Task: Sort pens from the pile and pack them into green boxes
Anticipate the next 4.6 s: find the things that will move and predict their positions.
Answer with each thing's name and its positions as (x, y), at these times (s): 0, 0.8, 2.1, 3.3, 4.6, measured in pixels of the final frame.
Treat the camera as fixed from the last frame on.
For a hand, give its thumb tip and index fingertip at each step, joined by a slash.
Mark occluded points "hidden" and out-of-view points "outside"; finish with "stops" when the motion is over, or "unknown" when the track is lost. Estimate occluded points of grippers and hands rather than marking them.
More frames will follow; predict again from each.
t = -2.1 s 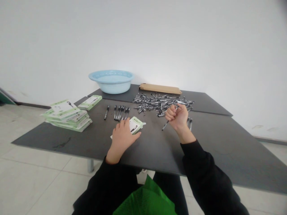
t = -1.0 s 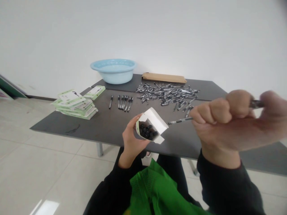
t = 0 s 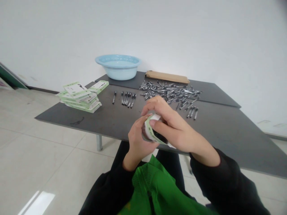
green and white pen box: (152, 131) (152, 122) (149, 122) stops
left hand: (159, 133)/(149, 118) (160, 130)/(142, 113) (155, 128)/(138, 112) (157, 129)/(139, 110) (157, 130)/(151, 115)
right hand: (150, 120)/(142, 120) (163, 122)/(154, 112) (158, 123)/(160, 117) (154, 114)/(148, 111) (156, 127)/(157, 125)

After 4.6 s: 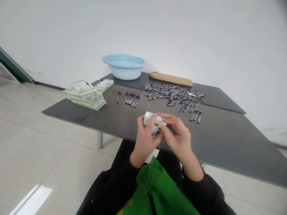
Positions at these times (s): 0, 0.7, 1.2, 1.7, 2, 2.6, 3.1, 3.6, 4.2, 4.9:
green and white pen box: (154, 124) (154, 124) (155, 123) (156, 123) (157, 123) (157, 122) (159, 121) (174, 123) stops
left hand: (162, 130)/(156, 115) (161, 131)/(159, 117) (160, 132)/(156, 112) (162, 131)/(159, 113) (162, 131)/(159, 112) (165, 131)/(159, 114) (162, 133)/(150, 113) (142, 120)/(142, 114) (151, 117)/(154, 114) (170, 115)/(173, 115)
right hand: (161, 127)/(163, 125) (165, 129)/(163, 125) (168, 124)/(159, 122) (170, 126)/(161, 125) (170, 124)/(161, 123) (170, 130)/(162, 127) (159, 127)/(166, 112) (175, 126)/(183, 113) (175, 128)/(179, 119) (177, 129)/(177, 119)

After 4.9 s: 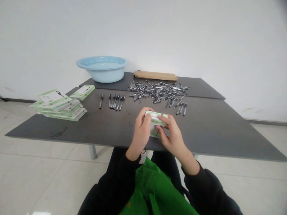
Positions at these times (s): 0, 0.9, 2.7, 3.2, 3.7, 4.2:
green and white pen box: (156, 123) (144, 112) (87, 95) (89, 93) stops
green and white pen box: (54, 98) (54, 98) (54, 98) (54, 98) (44, 99) (127, 107)
left hand: (150, 115)/(153, 115) (115, 113)/(110, 107) (103, 127)/(106, 129) (103, 127)/(106, 129) (101, 126)/(106, 127) (104, 113)/(111, 112)
right hand: (159, 128)/(157, 118) (142, 114)/(144, 108) (85, 95)/(86, 93) (19, 105)/(51, 89) (29, 109)/(54, 88) (123, 119)/(128, 102)

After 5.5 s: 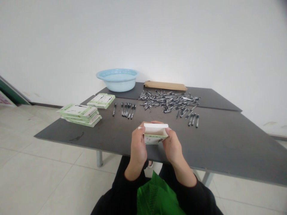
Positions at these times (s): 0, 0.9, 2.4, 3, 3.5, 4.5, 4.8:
green and white pen box: (155, 134) (155, 133) (131, 129) (120, 137) (128, 132) (144, 149) (140, 145)
black gel pen: (133, 111) (133, 111) (133, 111) (134, 109) (147, 122) (147, 121) (139, 126)
left hand: (142, 126)/(148, 126) (143, 130)/(151, 129) (144, 133)/(128, 119) (130, 142)/(120, 128) (135, 141)/(126, 126) (152, 152)/(141, 130) (148, 150)/(137, 130)
right hand: (165, 126)/(151, 124) (166, 126)/(154, 124) (150, 120)/(140, 118) (134, 110)/(138, 110) (147, 123)/(150, 122) (145, 129)/(142, 128) (140, 128)/(135, 125)

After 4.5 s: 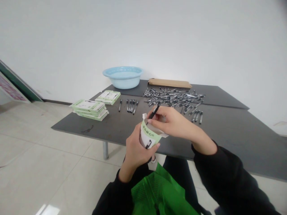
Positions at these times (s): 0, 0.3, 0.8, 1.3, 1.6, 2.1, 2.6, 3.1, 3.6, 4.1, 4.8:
green and white pen box: (150, 136) (147, 134) (124, 129) (113, 130) (123, 129) (135, 130) (138, 133) (126, 132) (114, 132) (119, 131) (142, 134)
black gel pen: (152, 114) (145, 118) (120, 117) (109, 119) (119, 118) (132, 118) hidden hidden hidden hidden hidden
black gel pen: (136, 107) (136, 107) (136, 107) (137, 109) (147, 117) (161, 96) (142, 112) hidden hidden hidden hidden
black gel pen: (134, 106) (134, 106) (134, 106) (134, 106) (134, 106) (134, 106) (134, 106) (134, 106) (134, 105) (148, 114) (166, 122)
black gel pen: (131, 106) (131, 106) (131, 106) (131, 106) (131, 106) (131, 106) (131, 106) (131, 106) (132, 104) (145, 114) hidden
black gel pen: (130, 106) (130, 106) (130, 106) (130, 106) (130, 106) (130, 106) (130, 106) (130, 106) (129, 104) (142, 114) hidden
black gel pen: (127, 105) (127, 105) (127, 105) (127, 105) (127, 105) (127, 105) (127, 105) (127, 105) (127, 104) (139, 114) hidden
left hand: (156, 142)/(146, 123) (152, 142)/(142, 123) (131, 134)/(119, 121) (120, 134)/(108, 122) (128, 134)/(118, 121) (139, 138)/(130, 121) (142, 142)/(133, 123) (130, 139)/(121, 123) (119, 138)/(108, 124) (125, 136)/(115, 122) (146, 141)/(136, 123)
right hand: (150, 121)/(147, 120) (146, 120)/(141, 118) (140, 103)/(137, 102) (136, 108)/(138, 108) (145, 116)/(146, 116) (158, 95)/(159, 95) (140, 115)/(140, 115) (135, 105)/(132, 101) (123, 107)/(125, 103) (139, 121)/(137, 116) (153, 120)/(156, 120)

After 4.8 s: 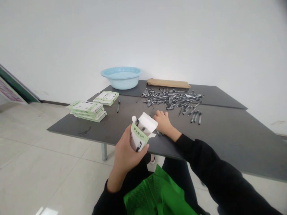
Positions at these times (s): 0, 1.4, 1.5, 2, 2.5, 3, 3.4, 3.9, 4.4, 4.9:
green and white pen box: (141, 136) (146, 137) (146, 137) (145, 137) (146, 136) (147, 136) (147, 136) (146, 120) (146, 122) (149, 127)
black gel pen: (165, 122) (153, 114) (153, 116) hidden hidden hidden hidden hidden hidden hidden
black gel pen: hidden hidden hidden (165, 124) (166, 124) (176, 104) (159, 115) hidden hidden hidden
black gel pen: hidden hidden hidden (163, 124) (163, 124) (163, 124) (163, 124) (163, 124) (168, 124) (187, 97)
left hand: (144, 143)/(134, 125) (149, 146)/(140, 126) (149, 146)/(140, 126) (149, 146)/(139, 126) (149, 145)/(139, 126) (149, 145)/(140, 126) (150, 145)/(141, 126) (150, 130)/(141, 112) (150, 131)/(141, 114) (150, 137)/(143, 118)
right hand: (152, 121)/(155, 121) (150, 116)/(162, 89) (151, 118)/(158, 93) (164, 115)/(158, 111) (163, 119)/(165, 120) (175, 98)/(174, 100) (156, 114)/(156, 115) (166, 107)/(162, 107) (160, 121)/(162, 120) (183, 94)/(182, 97)

